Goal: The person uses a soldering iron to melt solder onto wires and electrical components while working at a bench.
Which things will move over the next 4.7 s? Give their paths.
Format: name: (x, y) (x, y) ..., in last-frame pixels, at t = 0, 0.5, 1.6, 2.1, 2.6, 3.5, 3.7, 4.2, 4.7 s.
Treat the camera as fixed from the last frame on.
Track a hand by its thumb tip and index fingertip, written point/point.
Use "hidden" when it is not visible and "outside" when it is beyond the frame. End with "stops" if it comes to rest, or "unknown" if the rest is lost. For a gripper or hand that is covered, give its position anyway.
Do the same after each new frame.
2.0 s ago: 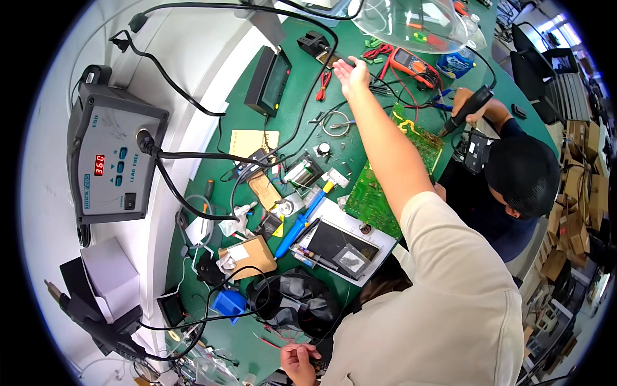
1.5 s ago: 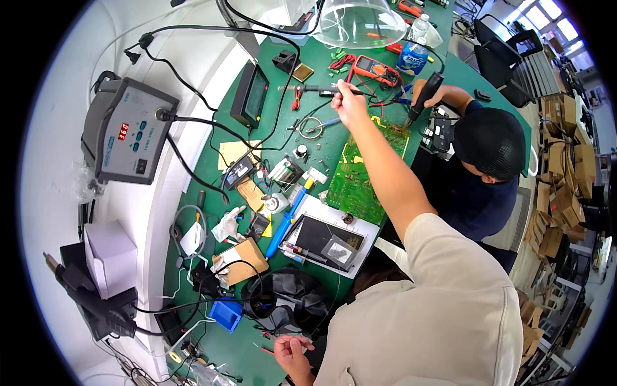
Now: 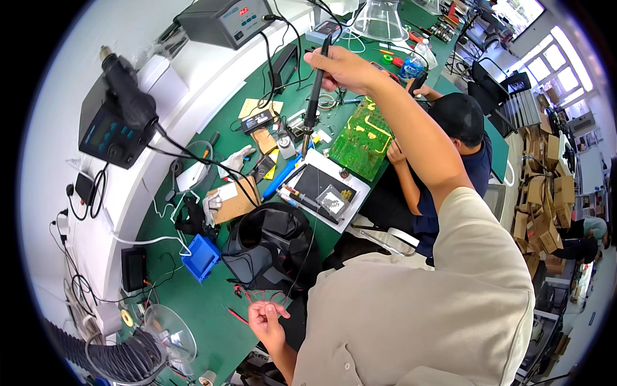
black soldering iron: (314, 95) (294, 137) (237, 266) (238, 266) (235, 266) (237, 253) stops
long silver solder wire: (308, 253) (279, 268) (269, 291) (265, 290) (282, 281) (264, 271) stops
left hand: (269, 304)/(268, 306) (254, 324)/(256, 325) (268, 330)/(269, 329) (255, 313)/(255, 311) (265, 304)/(265, 303) (240, 286)/(242, 286) stops
right hand: (306, 58)/(319, 70) (302, 108)/(317, 110) (233, 235)/(232, 257) (238, 260)/(236, 259) (232, 260)/(233, 263) (232, 251)/(236, 250) stops

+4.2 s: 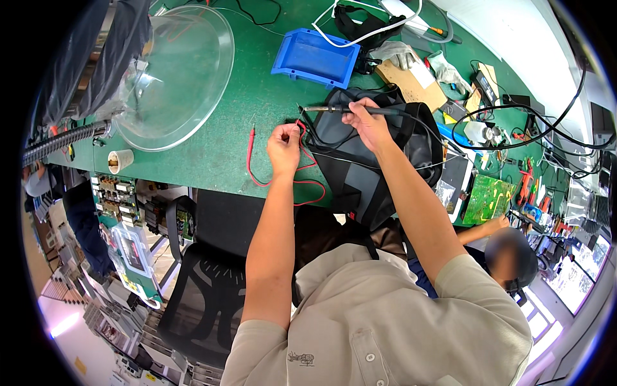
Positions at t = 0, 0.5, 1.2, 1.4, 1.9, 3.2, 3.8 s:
red multimeter probe with lead: (250, 149) (250, 149) (250, 149) (250, 149) (250, 149) (251, 143) (264, 135)
long silver solder wire: (363, 164) (364, 164) (364, 164) (363, 163) (363, 164) (350, 207) (350, 207)
left hand: (296, 126)/(296, 129) (296, 126)/(296, 128) (296, 126)/(295, 127) (296, 126)/(295, 127) (295, 126)/(295, 127) (251, 145)/(243, 143) (268, 136)/(262, 134)

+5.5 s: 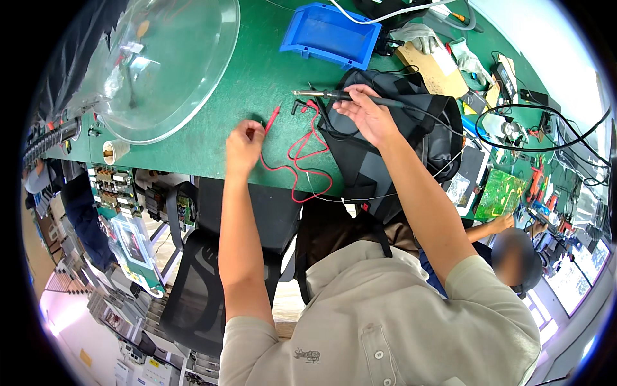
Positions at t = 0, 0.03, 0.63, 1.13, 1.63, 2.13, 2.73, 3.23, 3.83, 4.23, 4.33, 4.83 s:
black soldering iron: (351, 96) (351, 97) (341, 97) (333, 105) (333, 104) (329, 105) (325, 108) stops
red multimeter probe with lead: (270, 124) (271, 124) (273, 138) (272, 143) stops
short thin metal pin: hidden hidden hidden (256, 111) (266, 113) (271, 110) stops
left hand: (257, 128)/(257, 129) (260, 131)/(261, 132) (277, 153)/(277, 153) (252, 105)/(255, 105) (265, 107)/(264, 106) (269, 104)/(266, 105) stops
right hand: (355, 92)/(350, 90) (355, 92)/(350, 91) (348, 91)/(341, 90) (340, 98)/(335, 99) (340, 101)/(338, 99) (338, 102)/(334, 97) (330, 104)/(327, 102) (330, 104)/(327, 102) (332, 103)/(329, 101) (336, 103)/(331, 99) (335, 104)/(331, 99) (326, 112)/(323, 102)

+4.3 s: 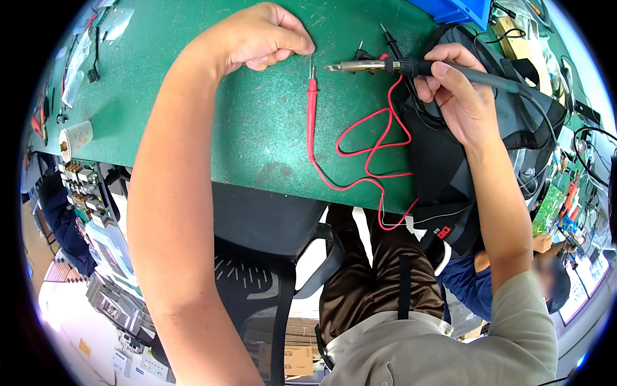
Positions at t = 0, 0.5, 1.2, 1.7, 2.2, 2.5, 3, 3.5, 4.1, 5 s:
black soldering iron: (418, 68) (414, 70) (410, 78) stops
right hand: (439, 67)/(428, 57) (422, 78)/(414, 60) (412, 87)/(407, 67) (411, 90)/(407, 69) (409, 92)/(404, 73) (409, 93)/(404, 76) stops

